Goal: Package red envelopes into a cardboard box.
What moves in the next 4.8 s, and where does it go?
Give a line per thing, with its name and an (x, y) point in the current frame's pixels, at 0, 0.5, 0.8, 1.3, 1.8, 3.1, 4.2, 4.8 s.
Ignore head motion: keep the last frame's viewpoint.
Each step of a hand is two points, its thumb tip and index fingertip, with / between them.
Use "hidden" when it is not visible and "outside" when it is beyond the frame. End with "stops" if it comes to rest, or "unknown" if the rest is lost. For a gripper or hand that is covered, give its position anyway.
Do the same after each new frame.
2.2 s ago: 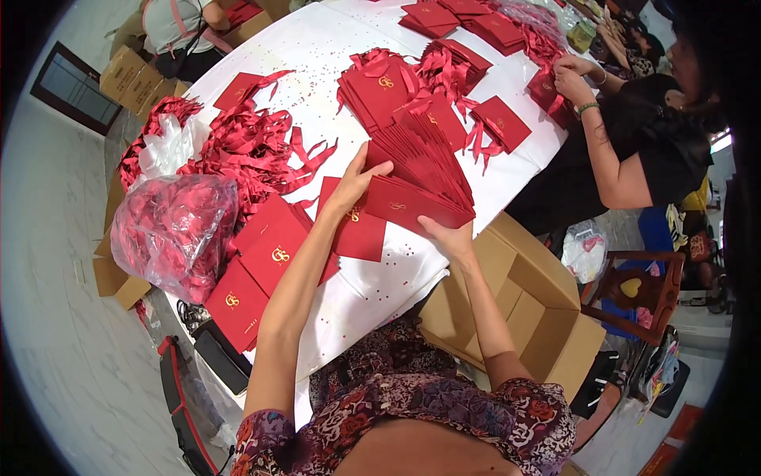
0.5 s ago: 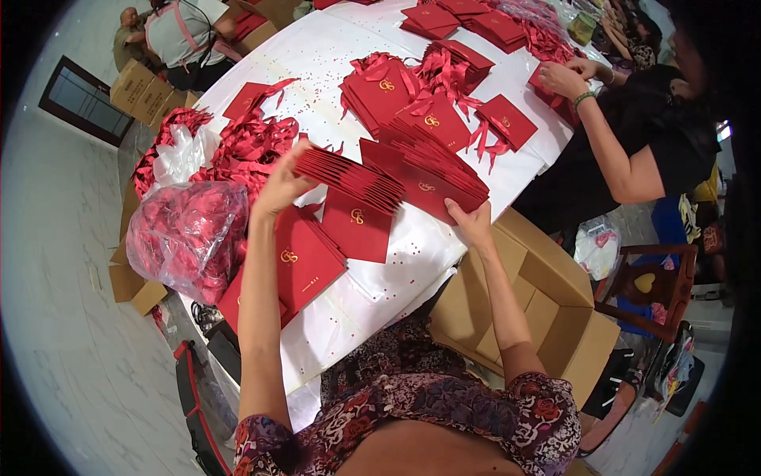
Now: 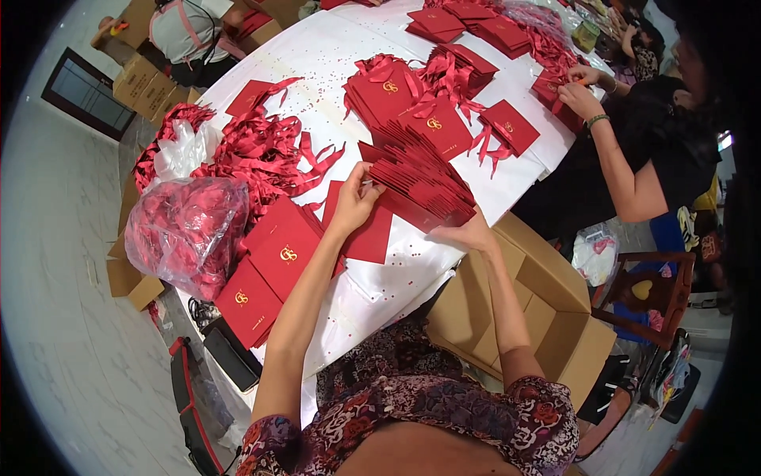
stack of red paper bags: (419, 184) (411, 178) (416, 177) (415, 180) (415, 184) (312, 224) (236, 275) (237, 290)
red paper bag with gold logo: hidden hidden (376, 148) (301, 184) (283, 239) stops
left hand: (381, 186)/(379, 172) (352, 170)/(349, 141) (365, 148)/(364, 142) (291, 169)/(285, 159) (393, 203)/(358, 135) (300, 245)/(247, 180) (233, 301)/(219, 288) (238, 314)/(221, 304)

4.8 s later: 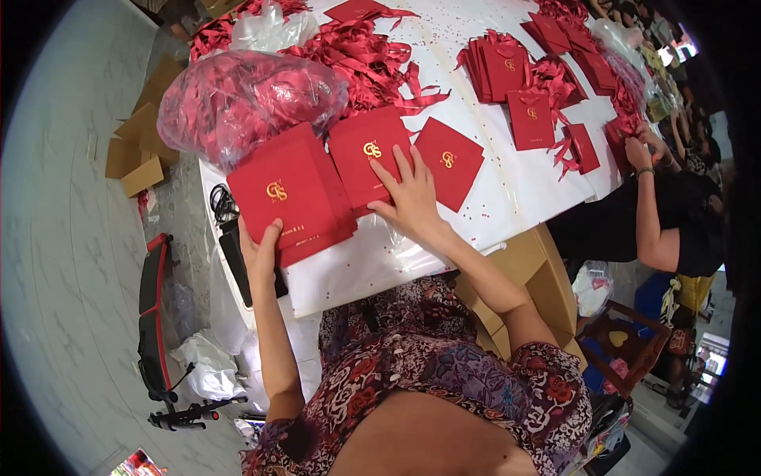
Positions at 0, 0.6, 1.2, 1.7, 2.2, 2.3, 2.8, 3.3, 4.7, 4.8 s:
stack of red paper bags: (283, 193) (284, 193) (291, 194) (286, 192) (283, 192) (287, 191) (284, 178) (282, 177) (284, 164) (279, 166)
red paper bag with gold logo: (449, 164) (449, 164) (454, 159) (456, 158) (469, 188) stops
left hand: (277, 220)/(253, 204) (290, 229)/(288, 209) (318, 234)/(288, 205) (344, 256)/(320, 203) (348, 251)/(313, 194) (346, 247)/(311, 193) (312, 223)/(296, 183) (308, 217)/(290, 179) (241, 189)/(237, 174) (253, 193)/(237, 177)
right hand: (374, 207)/(375, 163) (381, 204)/(393, 158) (448, 194)/(454, 163) (427, 183)/(434, 143) (359, 226)/(369, 214) (355, 227)/(364, 223) (411, 142)/(419, 140) (312, 185)/(330, 155) (315, 167)/(322, 165) (314, 166)/(321, 163)

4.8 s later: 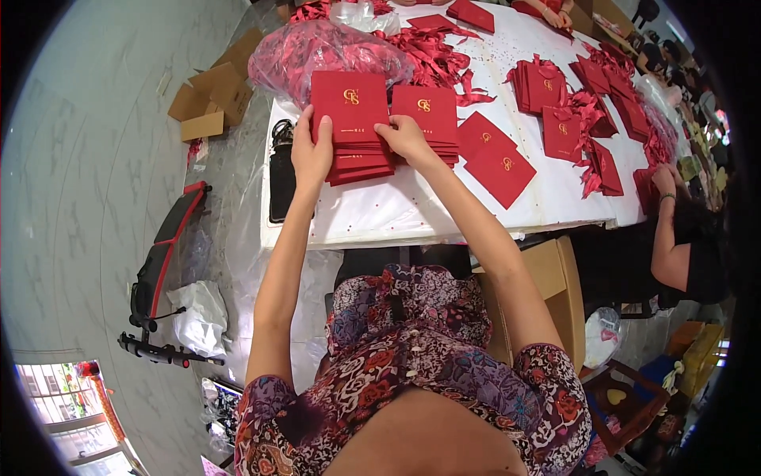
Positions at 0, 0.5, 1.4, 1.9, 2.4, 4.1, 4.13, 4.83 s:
stack of red paper bags: (350, 109) (368, 102) (414, 111) stops
red paper bag with gold logo: (502, 169) (502, 169) (502, 169) (502, 169) (502, 169) (530, 177) (530, 179) (467, 206)
loose heap of red ribbons: (429, 57) (429, 57) (429, 57) (429, 57) (421, 58) (462, 79) stops
left hand: (324, 116)/(313, 106) (357, 107)/(346, 88) (376, 178)/(358, 117) (434, 203)/(442, 173) (453, 232)/(455, 210) (479, 194)/(475, 177) (482, 196)/(478, 175) (456, 249)/(464, 220)
right hand: (375, 126)/(381, 129) (394, 108)/(383, 115) (426, 130)/(452, 117) (475, 105)/(476, 95) (428, 91)/(424, 68) (532, 213)/(534, 202) (538, 212)/(537, 204) (520, 153)/(523, 165)

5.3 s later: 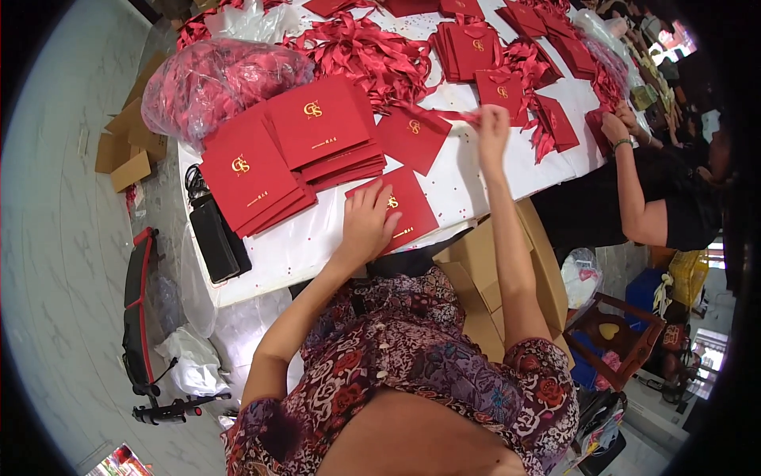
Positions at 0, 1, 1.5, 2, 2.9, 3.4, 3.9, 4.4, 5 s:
red paper bag with gold logo: (396, 209) (398, 222) (396, 226) (389, 221) (391, 225) (371, 223) (372, 221) (378, 221) (388, 225)
red satin ribbon: (452, 115) (410, 191) (403, 195) (424, 219) (406, 194) (409, 205) (407, 197) (414, 194) (407, 186)
left hand: (400, 217)/(390, 187) (398, 198)/(391, 181) (400, 197)/(399, 184) (414, 202)/(415, 197) (396, 188)/(389, 181) (408, 235)/(404, 223) (400, 212)/(400, 214) (369, 212)/(355, 193) (379, 217)/(363, 189)
right hand: (486, 108)/(483, 106) (407, 189)/(412, 186) (407, 191)/(411, 185) (416, 192)/(418, 198) (414, 216)/(432, 221) (421, 187)/(419, 190) (428, 201)/(431, 188) (433, 207)/(430, 197) (387, 202)/(391, 198)

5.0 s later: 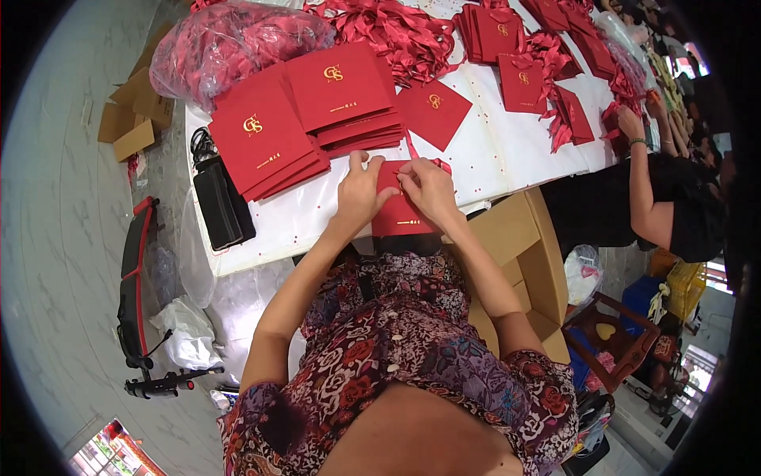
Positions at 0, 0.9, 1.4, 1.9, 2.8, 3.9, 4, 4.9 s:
red satin ribbon: (426, 162) (407, 159) (424, 160) (420, 162) (419, 198) (408, 167) stops
left hand: (394, 191)/(379, 161) (393, 184)/(384, 167) (381, 179)/(379, 170) (382, 176)/(377, 170) (400, 182)/(403, 173) (396, 186)/(389, 177) (393, 182)/(386, 174) (401, 147)/(394, 146)
right hand: (404, 176)/(408, 173) (405, 171)/(406, 164) (397, 179)/(402, 174) (388, 181)/(390, 174) (404, 174)/(398, 178) (417, 144)/(418, 150) (420, 142)/(422, 148) (405, 138)/(398, 134)

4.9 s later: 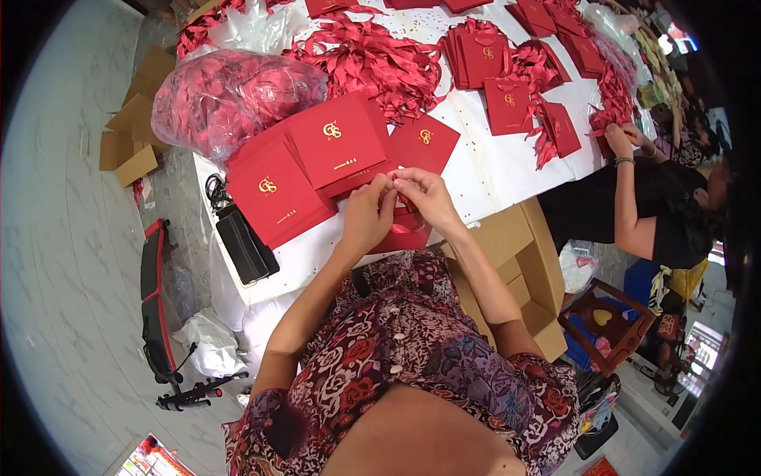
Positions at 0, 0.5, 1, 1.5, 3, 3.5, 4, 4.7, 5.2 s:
red paper bag with gold logo: (398, 224) (405, 215) (395, 204) (358, 176) (389, 211) (379, 197) (389, 204) (393, 232) (393, 234)
red satin ribbon: (404, 205) (425, 176) (424, 166) hidden hidden hidden hidden hidden hidden
red satin ribbon: hidden hidden hidden (418, 118) (378, 162) (394, 175) (413, 193) (402, 195) (401, 203)
left hand: (396, 192)/(390, 191) (391, 219)/(386, 188) (389, 224)/(382, 196) (366, 206)/(367, 164) (385, 182)/(383, 174) (392, 196)/(395, 190) (401, 201)/(400, 200) (395, 203)/(397, 195) (390, 202)/(389, 191)
right hand: (398, 182)/(392, 177) (445, 145)/(435, 142) (435, 133)/(428, 129) (416, 121)/(424, 123) (405, 180)/(414, 178) (405, 189)/(412, 187) (414, 192)/(413, 195) (438, 158)/(435, 168) (427, 187)/(438, 195)

